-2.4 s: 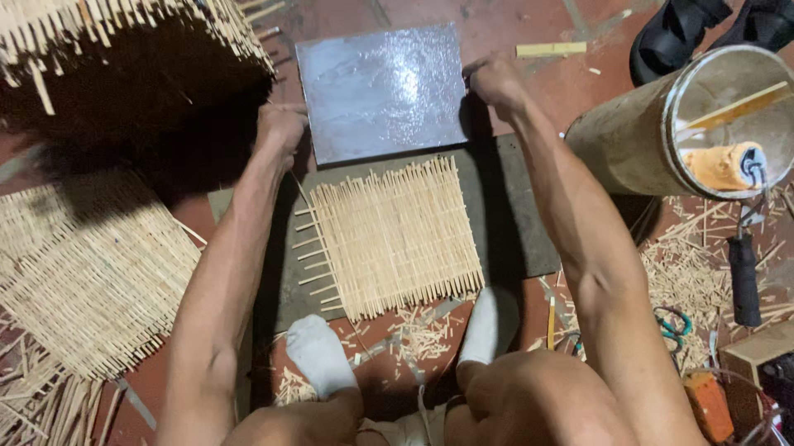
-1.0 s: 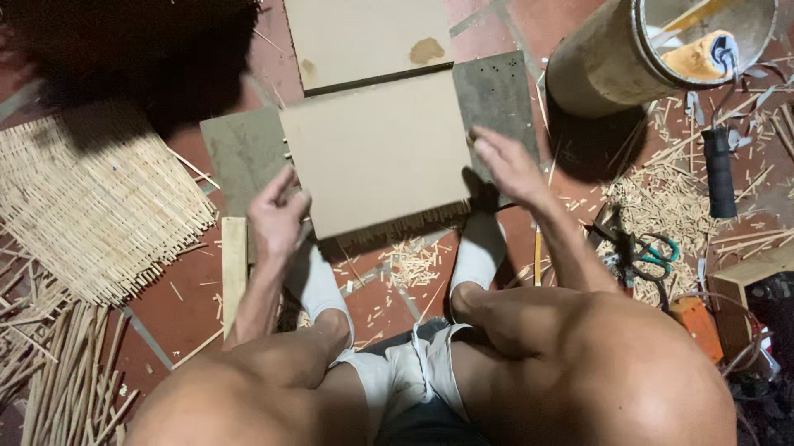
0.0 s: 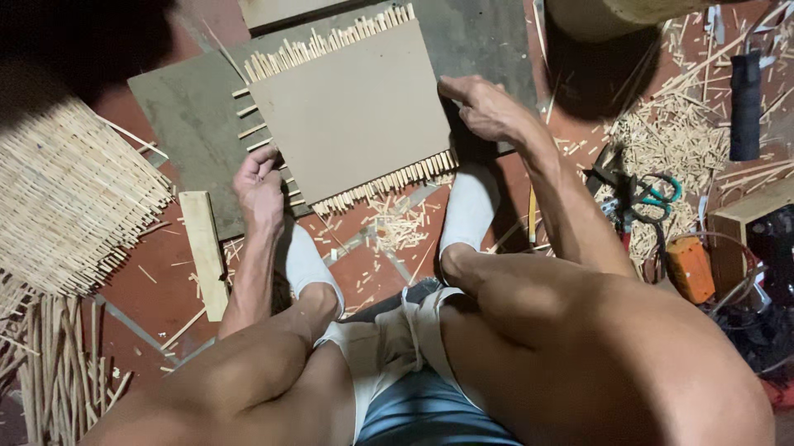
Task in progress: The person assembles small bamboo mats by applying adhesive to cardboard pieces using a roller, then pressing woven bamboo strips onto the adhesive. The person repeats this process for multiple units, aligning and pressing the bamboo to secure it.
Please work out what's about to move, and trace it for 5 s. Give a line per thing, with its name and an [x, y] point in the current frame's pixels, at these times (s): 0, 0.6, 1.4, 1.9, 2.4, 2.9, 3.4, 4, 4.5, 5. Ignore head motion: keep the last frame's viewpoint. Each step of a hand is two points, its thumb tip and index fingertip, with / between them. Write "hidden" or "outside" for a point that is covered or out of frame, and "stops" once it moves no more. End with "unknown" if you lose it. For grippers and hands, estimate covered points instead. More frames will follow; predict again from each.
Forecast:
rectangular glue-coated cardboard piece: [352, 113] [360, 103] [365, 100] [365, 104] [365, 108] [368, 101] [369, 106] [367, 101] [373, 95] hidden
small woven bamboo mat: [351, 114] [351, 114] [351, 114] [351, 114] [351, 114] [351, 114] [351, 114] [351, 114] [353, 98] [248, 127]
left hand: [276, 174]/[279, 147] [285, 168]/[290, 131] [294, 153]/[285, 123] [313, 159]/[291, 132] [317, 164]/[309, 146] [324, 160]/[313, 136] [317, 146]/[314, 138] [341, 159]/[312, 127] [342, 158]/[310, 121] [227, 132]/[267, 106]
right hand: [474, 111]/[439, 80] [476, 100]/[448, 72] [446, 109]/[452, 66] [432, 123]/[440, 82] [436, 128]/[439, 97] [424, 107]/[441, 89] [428, 114]/[444, 90] [429, 102]/[446, 66] [443, 69]/[440, 60] [433, 116]/[406, 101]

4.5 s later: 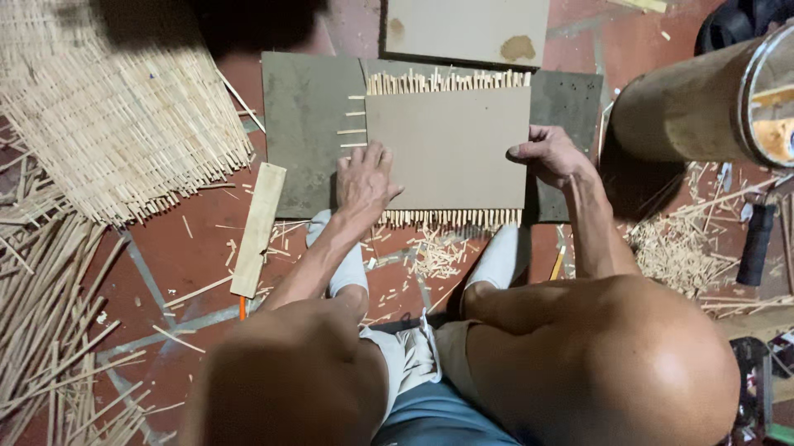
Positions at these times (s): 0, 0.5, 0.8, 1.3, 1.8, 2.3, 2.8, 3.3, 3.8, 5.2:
small woven bamboo mat: [447, 150] [419, 156] [436, 166] [427, 153] [422, 158] [427, 149] [427, 152] [422, 156] [417, 161] [412, 169]
left hand: [401, 191]/[387, 151] [337, 141]/[371, 131] [293, 152]/[362, 171] [346, 164]/[351, 160] [342, 167]/[334, 156] [365, 171]/[347, 147] [362, 173]/[355, 133] [359, 177]/[352, 141] [354, 188]/[348, 154] [347, 190]/[333, 164]
right hand: [512, 150]/[511, 142] [542, 194]/[530, 177] [535, 210]/[507, 206] [497, 185]/[480, 180] [484, 196]/[473, 183] [487, 193]/[478, 184] [483, 198]/[476, 184] [486, 186]/[478, 170] [476, 185]/[481, 181] [465, 206]/[472, 208]

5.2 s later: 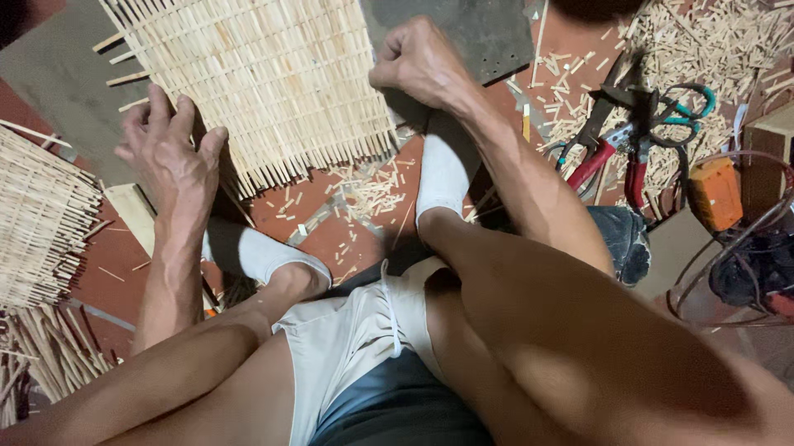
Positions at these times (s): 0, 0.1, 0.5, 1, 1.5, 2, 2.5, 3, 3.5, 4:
small woven bamboo mat: [261, 72] [259, 71] [254, 60] [253, 49] [250, 34] [244, 50] stops
flat pale wooden block: [149, 242] [149, 242] [149, 242] [149, 242] [149, 242] [149, 242] [149, 242] [155, 223] [266, 69] [278, 90]
left hand: [227, 135]/[191, 110] [224, 141]/[191, 110] [228, 131]/[192, 104] [239, 123]/[203, 90] [303, 101]/[236, 52] [288, 92]/[262, 35] [254, 105]/[216, 59] [196, 216]/[137, 207] [333, 91]/[305, 27] [338, 114]/[315, 62]
right hand: [381, 78]/[394, 76] [378, 78]/[388, 74] [379, 63]/[388, 62] [389, 53]/[398, 50] [406, 37]/[417, 29] [319, 53]/[301, 0] [308, 62]/[289, 15] [597, 205]/[605, 196] [547, 133]/[559, 130] [576, 137]/[583, 135]

